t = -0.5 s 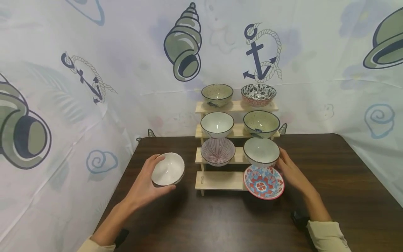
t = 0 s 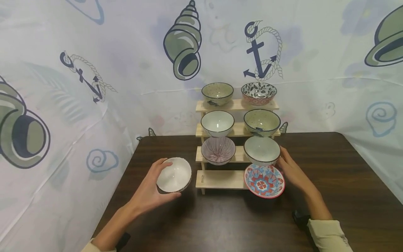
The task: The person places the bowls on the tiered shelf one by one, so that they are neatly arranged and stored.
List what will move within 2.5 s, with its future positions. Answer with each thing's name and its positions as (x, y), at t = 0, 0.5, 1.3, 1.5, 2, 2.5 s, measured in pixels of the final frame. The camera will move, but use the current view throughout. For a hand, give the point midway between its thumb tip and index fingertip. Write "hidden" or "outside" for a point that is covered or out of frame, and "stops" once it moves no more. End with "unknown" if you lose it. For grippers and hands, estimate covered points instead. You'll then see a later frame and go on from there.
white bowl with dark rim: (174, 176) (185, 183) (201, 188) (204, 189) (211, 188) (215, 184)
left hand: (172, 179) (182, 188) (197, 194) (200, 195) (207, 193) (211, 188)

